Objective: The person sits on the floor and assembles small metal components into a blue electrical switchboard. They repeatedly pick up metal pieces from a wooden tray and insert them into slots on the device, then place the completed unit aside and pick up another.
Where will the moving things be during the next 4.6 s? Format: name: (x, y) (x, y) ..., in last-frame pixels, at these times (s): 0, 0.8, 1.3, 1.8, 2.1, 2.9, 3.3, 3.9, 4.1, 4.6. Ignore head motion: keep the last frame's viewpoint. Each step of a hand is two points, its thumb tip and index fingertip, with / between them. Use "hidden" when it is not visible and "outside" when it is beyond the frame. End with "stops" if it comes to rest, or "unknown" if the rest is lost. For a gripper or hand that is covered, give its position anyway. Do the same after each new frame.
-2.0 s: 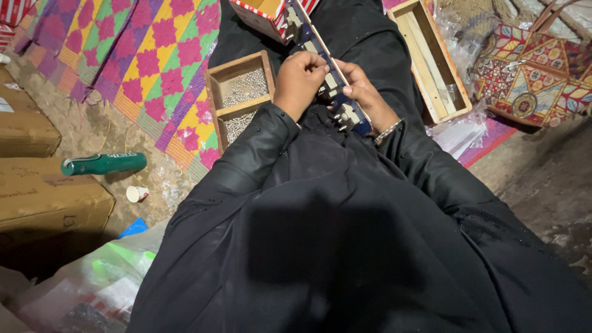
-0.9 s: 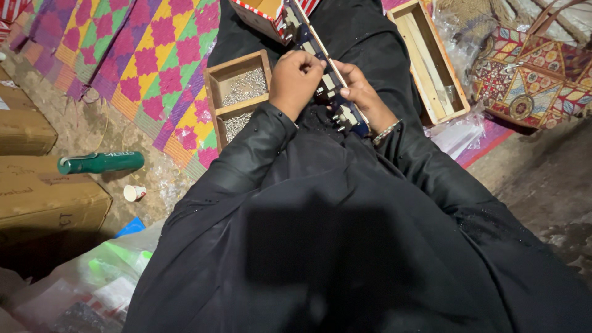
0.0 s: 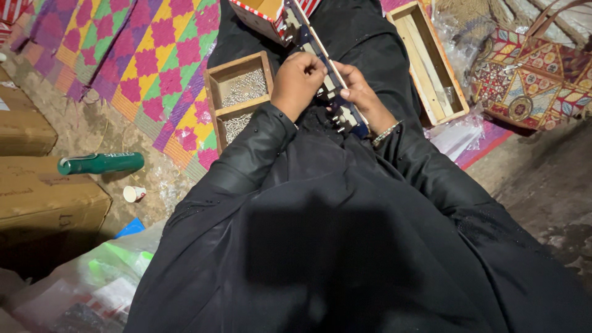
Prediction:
blue electrical switchboard: (327, 62) (325, 64) (324, 65) (315, 63) (293, 61) (299, 53) (300, 58) (296, 62) stops
left hand: (322, 69)/(318, 69) (322, 69)/(317, 70) (320, 71)/(316, 71) (309, 71)/(307, 70) (296, 88)/(304, 66) (305, 99)/(301, 95) (301, 98)/(298, 97) (263, 81)/(263, 74) (258, 110)/(260, 104) (258, 116)/(261, 113)
right hand: (343, 90)/(330, 65) (340, 94)/(330, 66) (337, 97)/(327, 69) (325, 115)/(324, 72) (313, 127)/(309, 75) (306, 123)/(309, 70) (313, 126)/(325, 70) (313, 125)/(322, 84) (313, 126)/(327, 92) (314, 125)/(327, 95)

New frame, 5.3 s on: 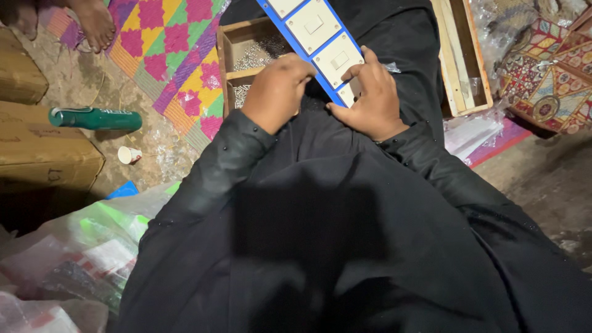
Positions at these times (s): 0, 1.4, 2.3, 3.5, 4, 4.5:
blue electrical switchboard: (320, 33) (328, 28) (336, 37) (347, 35) (353, 34) (343, 36)
left hand: (308, 79)/(314, 71) (309, 77)/(314, 61) (270, 94)/(272, 93) (268, 55)/(271, 53) (306, 52)/(302, 48) (346, 71)/(348, 64)
right hand: (333, 106)/(349, 76) (335, 103)/(345, 72) (344, 82)/(352, 62) (374, 73)/(367, 56) (381, 68)/(372, 55) (375, 74)/(363, 60)

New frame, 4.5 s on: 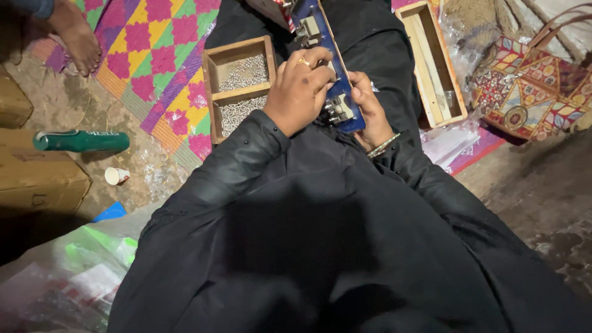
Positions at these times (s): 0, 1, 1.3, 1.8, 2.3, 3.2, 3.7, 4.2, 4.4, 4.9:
blue electrical switchboard: (325, 54) (322, 55) (323, 55) (322, 55) (323, 57) (318, 57) (317, 58) (304, 58) stops
left hand: (329, 86)/(330, 80) (331, 87)/(330, 79) (333, 89)/(333, 80) (335, 92)/(335, 85) (323, 96)/(333, 83) (318, 100)/(327, 87) (254, 117)/(249, 108) (258, 110)/(258, 109) (256, 106)/(255, 105) (275, 107)/(273, 105)
right hand: (356, 89)/(344, 76) (353, 90)/(342, 80) (353, 90)/(343, 78) (353, 88)/(342, 77) (353, 87)/(342, 78) (349, 88)/(338, 74) (334, 111)/(331, 70) (319, 126)/(331, 77) (318, 131)/(329, 78) (318, 130)/(327, 81)

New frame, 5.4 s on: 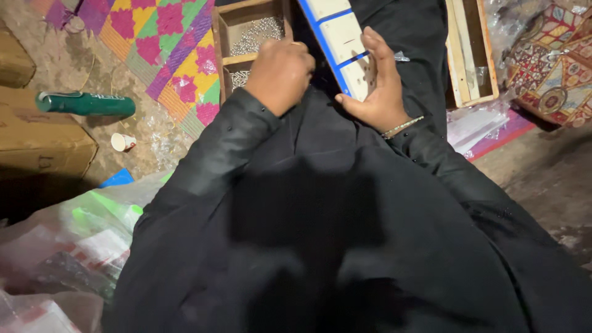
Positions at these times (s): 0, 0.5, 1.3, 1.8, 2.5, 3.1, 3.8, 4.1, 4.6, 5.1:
blue electrical switchboard: (336, 28) (352, 20) (342, 21) (340, 20) (342, 1) (349, 19) (353, 22) (353, 20) (363, 21) (364, 21)
left hand: (308, 75)/(306, 72) (331, 93)/(327, 88) (350, 66)/(349, 58) (344, 82)/(345, 74) (318, 74)/(315, 67) (269, 81)/(259, 76) (267, 40)/(265, 33) (270, 36)/(270, 31) (269, 30)/(264, 26) (362, 45)/(359, 43)
right hand: (338, 97)/(365, 38) (343, 92)/(376, 41) (339, 94)/(363, 48) (338, 93)/(362, 49) (346, 77)/(362, 55) (368, 66)/(373, 51) (389, 51)/(380, 52) (394, 51)/(379, 48) (396, 51)/(386, 49) (396, 53)/(387, 53)

